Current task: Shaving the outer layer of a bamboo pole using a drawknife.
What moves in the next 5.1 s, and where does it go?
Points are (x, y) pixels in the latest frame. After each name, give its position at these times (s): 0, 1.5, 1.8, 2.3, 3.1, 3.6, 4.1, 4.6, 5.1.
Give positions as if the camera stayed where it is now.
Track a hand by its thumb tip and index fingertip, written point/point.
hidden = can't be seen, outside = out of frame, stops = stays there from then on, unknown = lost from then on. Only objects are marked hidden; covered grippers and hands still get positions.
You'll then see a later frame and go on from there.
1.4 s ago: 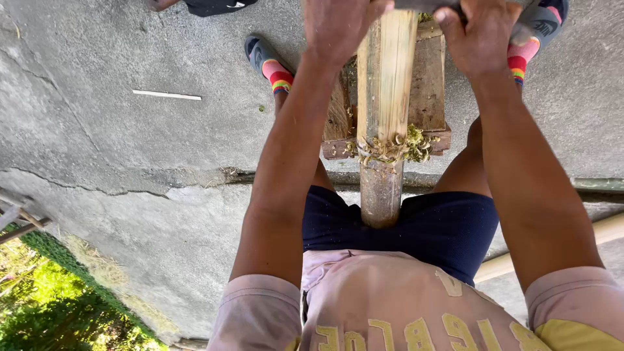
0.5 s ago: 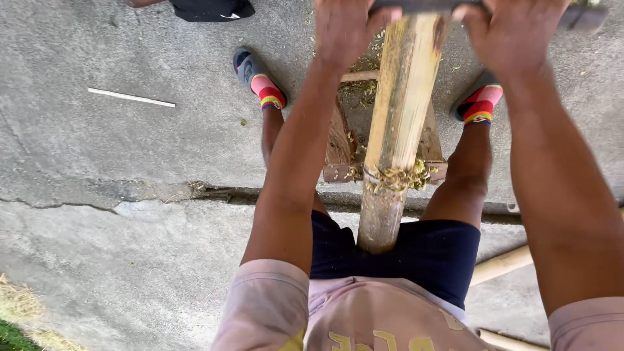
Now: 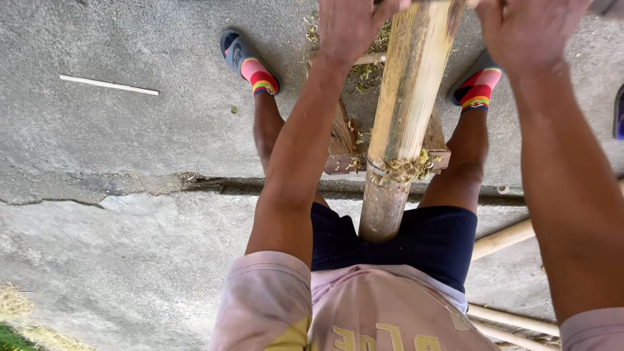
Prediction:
long dark knife: (458, 1) (454, 4) (436, 77) (422, 117) (437, 68) (414, 150) (439, 17) (411, 142) (429, 44)
right hand: (484, 22)/(505, 8) (491, 10)/(498, 20) (445, 81)/(470, 91) (429, 115)/(452, 125) (451, 77)/(475, 85) (415, 152)/(438, 153) (452, 31)/(467, 31) (411, 141)/(426, 145) (435, 54)/(450, 61)

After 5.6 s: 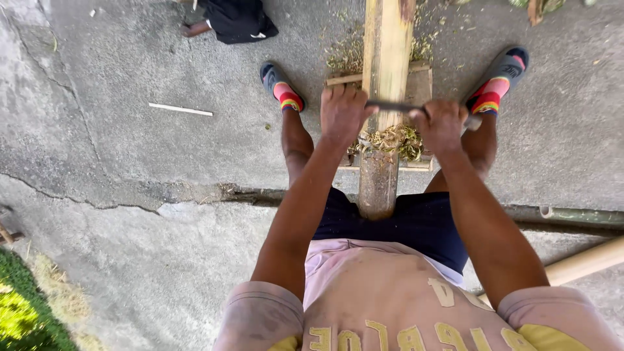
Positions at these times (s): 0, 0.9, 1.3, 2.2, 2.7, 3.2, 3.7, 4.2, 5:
long dark knife: (408, 108) (410, 46) (401, 135) (419, 74) (431, 31) (411, 140) (420, 88) (429, 30) (416, 72)
right hand: (414, 112)/(423, 115) (425, 57)/(439, 63) (406, 134)/(422, 137) unknown

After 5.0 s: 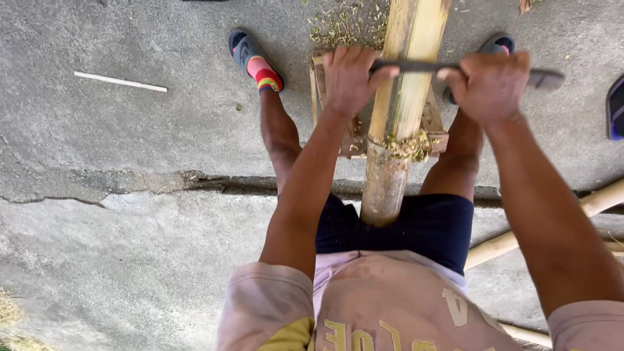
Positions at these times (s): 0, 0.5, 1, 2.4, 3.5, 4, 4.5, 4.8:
long dark knife: (436, 67) (435, 73) (433, 79) outside hidden (431, 43) (418, 107) (443, 22)

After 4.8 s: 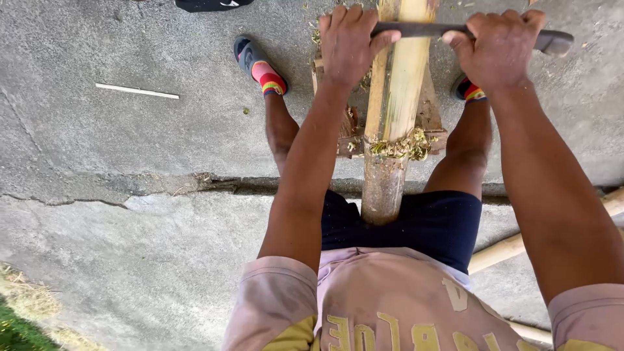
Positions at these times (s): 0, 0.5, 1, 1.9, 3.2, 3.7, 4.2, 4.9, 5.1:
long dark knife: (441, 30) (431, 116) (424, 87) (444, 15) (447, 100) (433, 4) (428, 8) (405, 126) (408, 97)
thick partly shaved bamboo pole: (394, 102) (394, 102) (394, 102) (397, 78) (390, 89) stops
left hand: (399, 40)/(370, 32) (394, 121)/(367, 113) (377, 110)/(348, 85) (409, 100)/(378, 105) (414, 117)/(407, 117) (388, 2)/outside (390, 6)/outside (372, 125)/(352, 118) (375, 95)/(353, 90)
right hand: (456, 45)/(478, 53) (431, 118)/(455, 128) (439, 107)/(451, 113) (417, 63)/(448, 51) (457, 128)/(473, 124) (437, 11)/(460, 27) (436, 23)/(464, 33) (405, 128)/(430, 134) (411, 97)/(435, 106)

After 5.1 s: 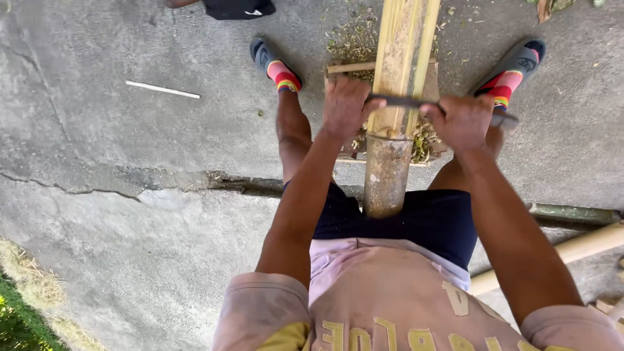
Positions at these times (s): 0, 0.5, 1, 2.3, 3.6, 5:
long dark knife: (419, 104) (426, 84) (434, 62) hidden hidden (426, 20)

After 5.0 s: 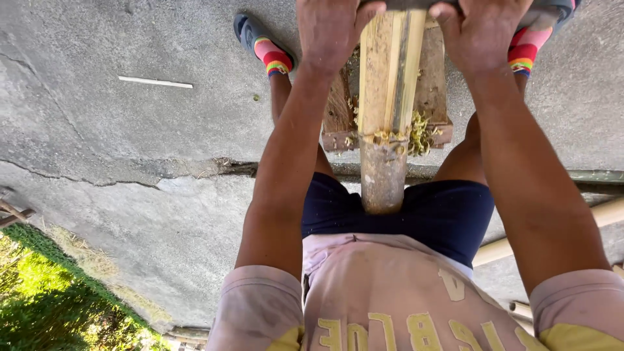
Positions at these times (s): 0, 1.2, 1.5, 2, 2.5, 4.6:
long dark knife: (425, 4) (416, 98) (413, 118) (427, 12) (421, 10) outside

